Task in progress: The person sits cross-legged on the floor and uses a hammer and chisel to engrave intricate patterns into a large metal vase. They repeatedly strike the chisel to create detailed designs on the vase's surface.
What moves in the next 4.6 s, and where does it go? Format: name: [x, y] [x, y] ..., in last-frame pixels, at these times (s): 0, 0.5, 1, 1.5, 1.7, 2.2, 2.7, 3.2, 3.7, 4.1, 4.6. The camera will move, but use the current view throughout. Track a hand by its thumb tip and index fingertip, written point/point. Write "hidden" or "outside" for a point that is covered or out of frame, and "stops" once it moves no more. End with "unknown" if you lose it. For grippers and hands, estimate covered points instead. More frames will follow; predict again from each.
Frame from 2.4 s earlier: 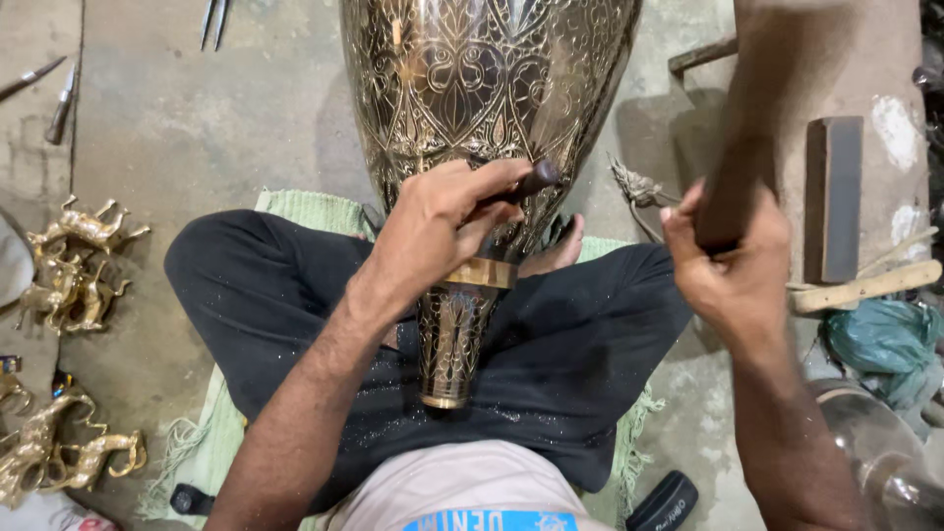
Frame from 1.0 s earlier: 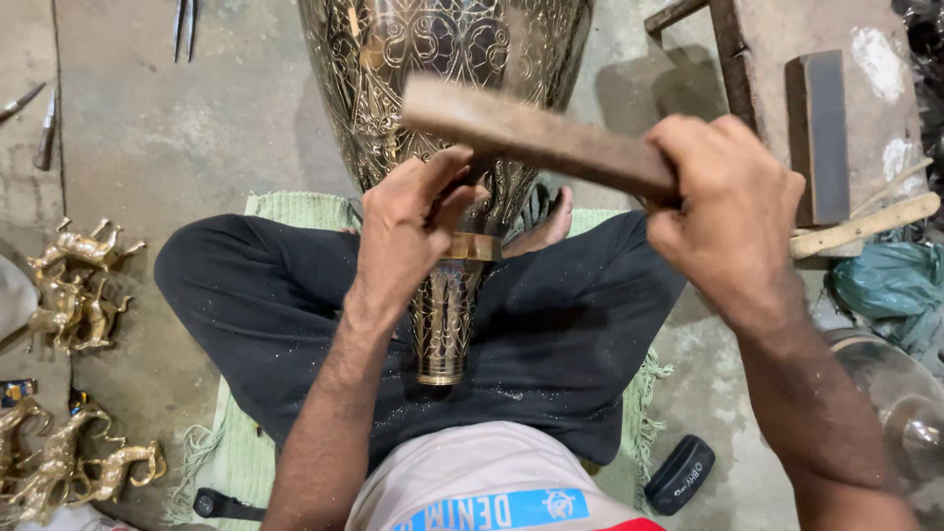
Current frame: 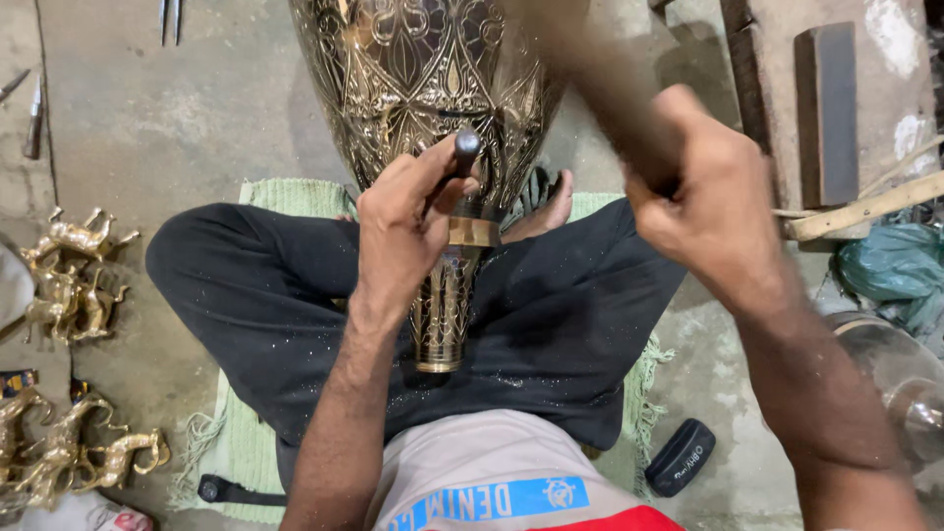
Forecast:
wooden mallet stick: [608, 86] [521, 139] [526, 152] [717, 168] [708, 215] [709, 102] [650, 20] outside [634, 14] [630, 27] [701, 6]
dark metal chisel: [459, 159] [462, 172] [445, 188] [372, 84] [466, 50] [508, 52] [505, 49] [511, 53] [515, 52] [512, 66] [515, 66]
left hand: [466, 181]/[465, 134] [462, 186]/[462, 146] [464, 191]/[460, 163] [404, 113]/[379, 75] [479, 88]/[462, 27] [503, 79]/[499, 15] [501, 80]/[497, 13] [515, 83]/[508, 22] [514, 84]/[507, 28] [517, 88]/[507, 35] [511, 92]/[513, 34]
right hand: [637, 176]/[650, 130] [660, 177]/[651, 148] [654, 166]/[643, 144] [638, 234]/[664, 225] [623, 273]/[642, 265] [685, 201]/[694, 184] [752, 55]/[751, 20] [767, 57]/[764, 5] [744, 50]/[754, 15] [731, 66]/[747, 21] [721, 45]/[751, 7]

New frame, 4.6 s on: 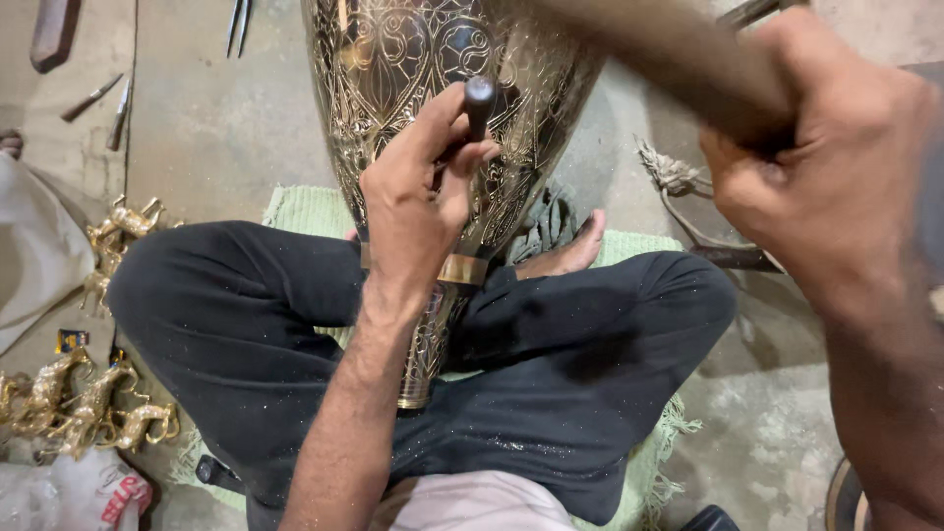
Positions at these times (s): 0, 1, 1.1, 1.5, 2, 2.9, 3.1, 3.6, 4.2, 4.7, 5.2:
wooden mallet stick: [671, 59] [562, 75] [695, 63] [680, 76] [690, 84] [566, 106] [649, 109] [554, 113] [576, 129] [563, 138] [656, 134]
dark metal chisel: [476, 114] [481, 123] [483, 122] [487, 121] [488, 129] [496, 140] [496, 134] [499, 147] [499, 145] [487, 160] [498, 156]
left hand: [477, 140]/[468, 82] [480, 142]/[471, 90] [485, 143]/[475, 92] [488, 152]/[477, 99] [490, 154]/[482, 106] [500, 161]/[492, 125] [488, 159]/[489, 113] [493, 165]/[495, 115] [497, 170]/[496, 131] [495, 170]/[496, 125] [499, 179]/[504, 133]
right hand: [700, 105]/[734, 62] [714, 139]/[726, 102] [696, 141]/[717, 104] [676, 132]/[676, 86] [683, 157]/[702, 127] [680, 173]/[687, 147] [679, 175]/[695, 148] [680, 184]/[695, 153] [674, 189]/[690, 164] [667, 204]/[680, 170] [664, 204]/[692, 186]

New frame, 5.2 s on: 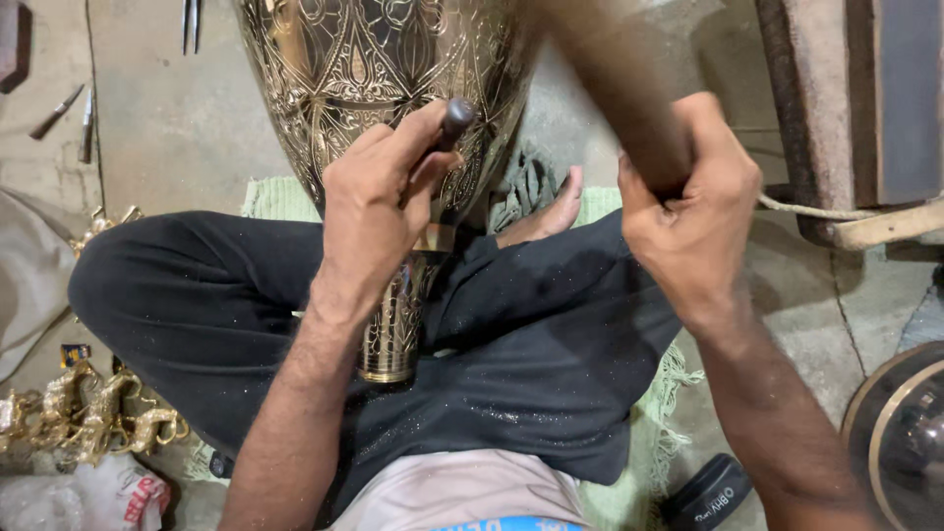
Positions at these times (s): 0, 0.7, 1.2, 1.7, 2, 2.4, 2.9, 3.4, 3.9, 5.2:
wooden mallet stick: [612, 81] [668, 86] [532, 116] [538, 131] [692, 107] [574, 133] [652, 146] [676, 164] [562, 182] [715, 212]
dark metal chisel: [450, 130] [458, 135] [469, 135] [475, 150] [481, 149] [485, 154] [488, 163] [490, 166] [490, 173] [432, 78]
left hand: [456, 154]/[451, 104] [460, 157]/[455, 114] [467, 165]/[464, 124] [468, 169]/[478, 128] [471, 176]/[474, 133] [468, 177]/[477, 137] [470, 180]/[481, 144] [467, 185]/[480, 149] [465, 195]/[486, 160] [428, 119]/[431, 45]
right hand: [632, 157]/[658, 134] [632, 167]/[653, 144] [630, 178]/[641, 150] [627, 192]/[639, 157] [616, 191]/[633, 174] [616, 200]/[633, 185] [614, 209]/[635, 198] [605, 228]/[625, 209] [602, 248]/[617, 236] [630, 297]/[662, 275]

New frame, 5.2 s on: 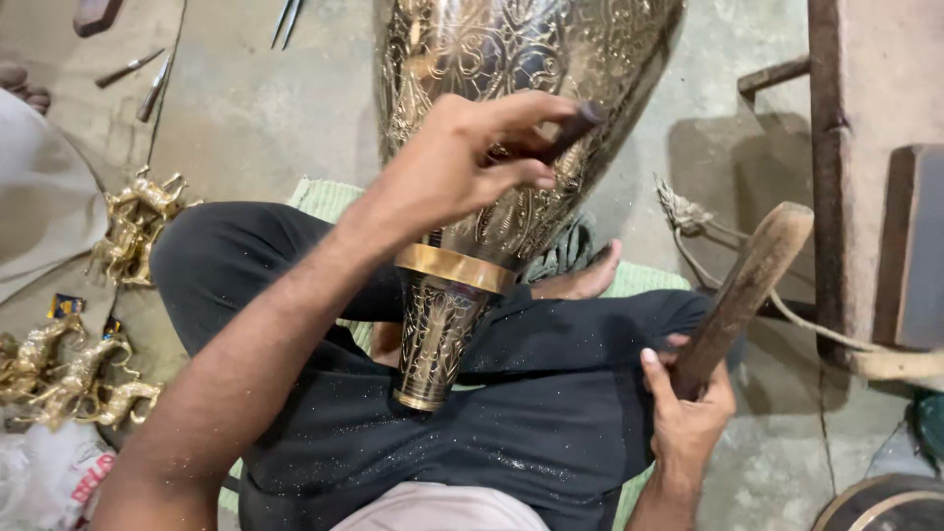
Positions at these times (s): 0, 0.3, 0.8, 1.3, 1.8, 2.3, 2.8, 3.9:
wooden mallet stick: [739, 302] [756, 281] [777, 183] [712, 206] [724, 181] [728, 241] [694, 186] [800, 212]
dark metal chisel: [563, 136] [566, 161] [575, 166] [576, 169] [574, 169] [572, 171] [569, 171] [562, 181]
left hand: [546, 167]/[574, 111] [544, 185]/[575, 135] [548, 194]/[584, 139] [547, 188]/[583, 149] [545, 193]/[575, 149] [542, 191]/[574, 148] [541, 196]/[570, 150] [532, 201]/[564, 154]
right hand: [649, 360]/[680, 347] [662, 345]/[690, 314] [704, 295]/[755, 248] [705, 274]/[735, 212] [693, 276]/[734, 210] [694, 272]/[723, 220] [685, 264]/[717, 226] [692, 258]/[723, 233]

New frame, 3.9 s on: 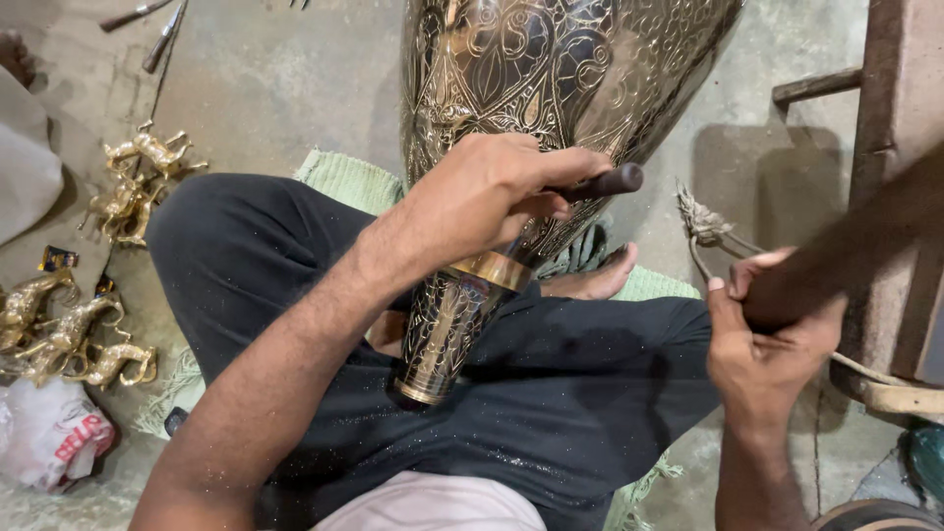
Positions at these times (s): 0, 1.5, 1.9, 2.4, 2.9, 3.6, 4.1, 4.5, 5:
wooden mallet stick: [848, 251] [822, 203] [750, 188] [857, 171] [644, 193] [630, 193] [686, 174] [635, 202] [785, 277]
dark metal chisel: [599, 186] [582, 180] [578, 178] [562, 180] [539, 186] [524, 204] [530, 199] [481, 186] [573, 131]
left hand: [562, 203]/[607, 158] [563, 200]/[588, 158] [557, 205]/[577, 156] [550, 204]/[564, 153] [547, 205]/[548, 169] [535, 206]/[537, 175] [531, 210]/[531, 178] [518, 193]/[511, 169] [570, 163]/[582, 98]
right hand: [721, 281]/[760, 261] [728, 261]/[764, 235] [735, 251]/[769, 220] [758, 267]/[776, 218] [756, 256]/[765, 220] [763, 259]/[761, 214] [742, 256]/[753, 219] [756, 282]/[758, 244] [679, 339]/[700, 331]

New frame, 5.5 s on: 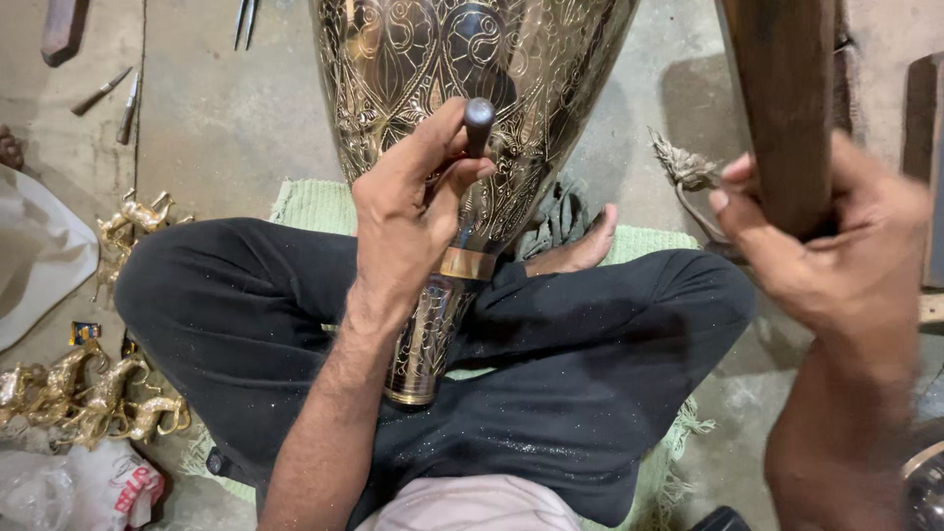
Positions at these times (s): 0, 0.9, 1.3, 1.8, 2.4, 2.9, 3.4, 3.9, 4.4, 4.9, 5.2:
wooden mallet stick: [782, 103] [689, 85] [701, 102] [580, 138] [620, 122] [571, 129] [732, 130] [578, 147] [603, 154] [766, 190] [597, 217]
dark metal chisel: [476, 131] [481, 137] [483, 143] [475, 161] [494, 156] [503, 163] [503, 169] [518, 170] [526, 182] [536, 202] [538, 212]
left hand: [472, 163]/[466, 95] [476, 165]/[474, 107] [478, 170]/[475, 113] [483, 177]/[477, 134] [492, 183]/[487, 126] [500, 188]/[501, 134] [495, 192]/[504, 139] [498, 196]/[515, 153] [508, 209]/[522, 162] [510, 214]/[535, 182] [504, 219]/[538, 197]
right hand: [727, 193]/[736, 167] [721, 174]/[741, 131] [708, 180]/[737, 156] [704, 182]/[720, 150] [686, 190]/[696, 154] [692, 198]/[705, 158] [677, 201]/[702, 170] [661, 219]/[672, 192] [643, 241]/[666, 187] [630, 266]/[653, 234] [618, 289]/[643, 265]

